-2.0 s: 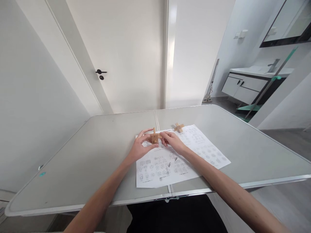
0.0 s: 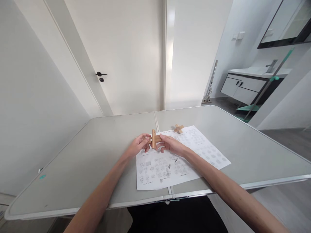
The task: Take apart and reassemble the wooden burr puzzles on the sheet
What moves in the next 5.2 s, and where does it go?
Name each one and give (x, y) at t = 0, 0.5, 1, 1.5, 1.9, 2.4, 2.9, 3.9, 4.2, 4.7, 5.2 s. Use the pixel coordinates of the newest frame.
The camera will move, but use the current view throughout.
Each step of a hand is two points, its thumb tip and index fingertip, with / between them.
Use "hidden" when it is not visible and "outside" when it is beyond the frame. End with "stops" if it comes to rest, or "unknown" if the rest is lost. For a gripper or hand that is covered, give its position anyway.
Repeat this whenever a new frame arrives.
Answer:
flat notched wooden slat: (156, 138) (154, 139) (157, 138) (156, 139) (151, 135) (149, 141) (149, 141) (147, 140) stops
flat slotted wooden slat: (154, 138) (158, 138) (163, 136) (162, 138) (169, 132) (159, 146) (158, 148) (150, 143) stops
pale wooden block burr puzzle: (178, 129) (178, 129) (178, 129) (178, 129) (178, 129) (178, 129) (178, 129) (178, 128) (179, 128) (160, 137) (167, 145)
left hand: (150, 138)/(151, 138) (150, 138)/(151, 140) (153, 137)/(152, 144) (152, 138)/(150, 145) (147, 136)/(146, 142) (149, 143)/(145, 148) (149, 143)/(146, 145) (137, 130)/(141, 129) (135, 130)/(140, 129) (137, 131)/(142, 126) (145, 144)/(149, 132)
right hand: (160, 135)/(154, 141) (161, 135)/(158, 140) (165, 132)/(165, 137) (164, 134)/(163, 137) (168, 129)/(169, 135) (158, 141)/(158, 138) (160, 142)/(159, 140) (174, 131)/(177, 126) (175, 129)/(177, 127) (166, 132)/(164, 133) (173, 139)/(169, 139)

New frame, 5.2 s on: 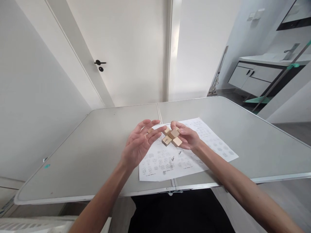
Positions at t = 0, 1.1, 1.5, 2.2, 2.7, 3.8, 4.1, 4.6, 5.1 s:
pale wooden block burr puzzle: (172, 137) (182, 146) (181, 146) (180, 145) (177, 150) (171, 154) (169, 153) (163, 137) (148, 126)
left hand: (147, 136)/(150, 123) (161, 139)/(154, 135) (164, 140)/(155, 136) (164, 136)/(163, 143) (160, 136)/(162, 142) (169, 170)/(170, 151) (168, 160)/(170, 158) (164, 142)/(162, 140) (154, 135)/(149, 124)
right hand: (177, 131)/(173, 131) (181, 146)/(178, 147) (179, 145)/(176, 147) (182, 144)/(179, 143) (179, 158)/(177, 151) (175, 162)/(171, 154) (173, 158)/(170, 151) (159, 151)/(156, 131) (161, 144)/(164, 132)

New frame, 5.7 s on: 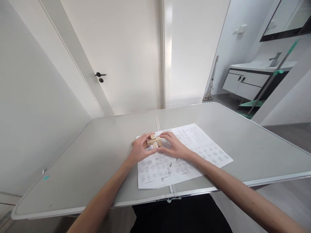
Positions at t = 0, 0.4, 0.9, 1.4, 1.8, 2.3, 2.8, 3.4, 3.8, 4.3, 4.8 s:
pale wooden block burr puzzle: (153, 140) (154, 142) (155, 147) (153, 147) (155, 147) (154, 146) (155, 146) (150, 148) (150, 147) (148, 149) (148, 149)
pale notched wooden block: (160, 144) (159, 148) (159, 148) (159, 148) (159, 148) (159, 147) (158, 148) (153, 148) stops
pale notched wooden block: hidden hidden (157, 142) (165, 142) (165, 148) (163, 148) (162, 149) (155, 145) stops
left hand: (160, 149)/(156, 135) (161, 152)/(158, 138) (159, 153)/(156, 142) (156, 157)/(156, 142) (157, 155)/(157, 140) (156, 153)/(154, 138) (158, 158)/(157, 140) (156, 155)/(156, 140) (154, 145)/(153, 135) (134, 129)/(147, 130) (139, 134)/(137, 130)
right hand: (159, 150)/(157, 139) (161, 142)/(160, 142) (162, 141)/(160, 142) (169, 134)/(167, 141) (165, 138)/(166, 145) (163, 140)/(164, 145) (163, 141)/(161, 143) (160, 148)/(157, 145) (161, 145)/(159, 145) (163, 146)/(160, 148) (162, 147)/(160, 148)

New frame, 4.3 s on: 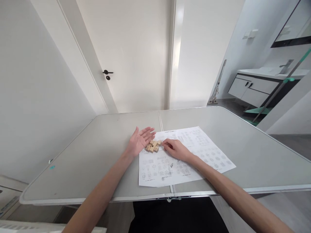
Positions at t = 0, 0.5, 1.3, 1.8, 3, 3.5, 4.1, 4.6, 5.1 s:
left hand: (138, 126)/(151, 128) (143, 132)/(141, 128) (128, 132)/(124, 130) (128, 132)/(124, 131) (127, 133)/(124, 130) (128, 131)/(124, 129) (127, 130)/(125, 129) (127, 132)/(125, 128) (132, 131)/(130, 127)

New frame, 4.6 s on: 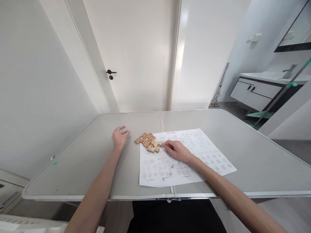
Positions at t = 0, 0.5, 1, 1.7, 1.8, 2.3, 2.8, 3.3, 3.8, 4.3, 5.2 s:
flat slotted wooden slat: (140, 138) (140, 138) (143, 136) (141, 138) (141, 139) (143, 138) (144, 138) (143, 137) (158, 131) (173, 130) (184, 129)
flat notched wooden slat: (147, 138) (147, 138) (147, 137) (145, 140) (145, 141) (142, 143) (142, 143) (142, 142) (157, 136) (171, 136) (180, 137)
flat slotted wooden slat: (149, 141) (149, 141) (150, 140) (142, 145) (142, 147) (141, 146) (141, 146) (141, 146) (159, 139) (175, 140) (179, 141)
left hand: (128, 131)/(126, 127) (134, 131)/(132, 126) (150, 139)/(147, 133) (143, 145)/(143, 135) (142, 146)/(143, 137) (143, 145)/(142, 136) (142, 147)/(139, 143) (141, 146)/(137, 143) (158, 141)/(152, 138) (176, 137)/(171, 137) (179, 142)/(179, 147)
right hand: (166, 147)/(163, 149) (166, 147)/(163, 149) (165, 147)/(163, 149) (166, 146)/(163, 148) (166, 146)/(163, 148) (165, 146)/(163, 148) (166, 146)/(163, 149) (166, 146)/(163, 148) (165, 138)/(162, 141) (175, 130)/(175, 138) (189, 125)/(185, 128)

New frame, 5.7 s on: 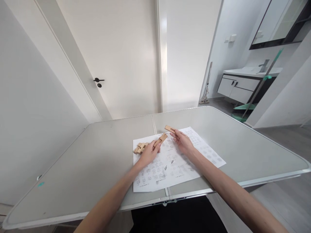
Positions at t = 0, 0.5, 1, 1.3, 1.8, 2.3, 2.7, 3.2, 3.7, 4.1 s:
flat slotted wooden slat: (171, 130) (164, 131) (164, 133) (166, 131) stops
left hand: (161, 143)/(159, 149) (158, 141)/(160, 146) (160, 142)/(161, 148) (161, 143)/(162, 142) (160, 143)/(164, 146) (156, 140)/(159, 145) (155, 138)/(160, 144) (155, 139)/(159, 146) stops
right hand: (174, 130)/(174, 131) (169, 132)/(168, 131) (165, 136)/(165, 133) (168, 133)/(168, 133) (169, 132)/(169, 133) (169, 132)/(169, 133) (167, 134)/(168, 133) (166, 136)/(167, 134) stops

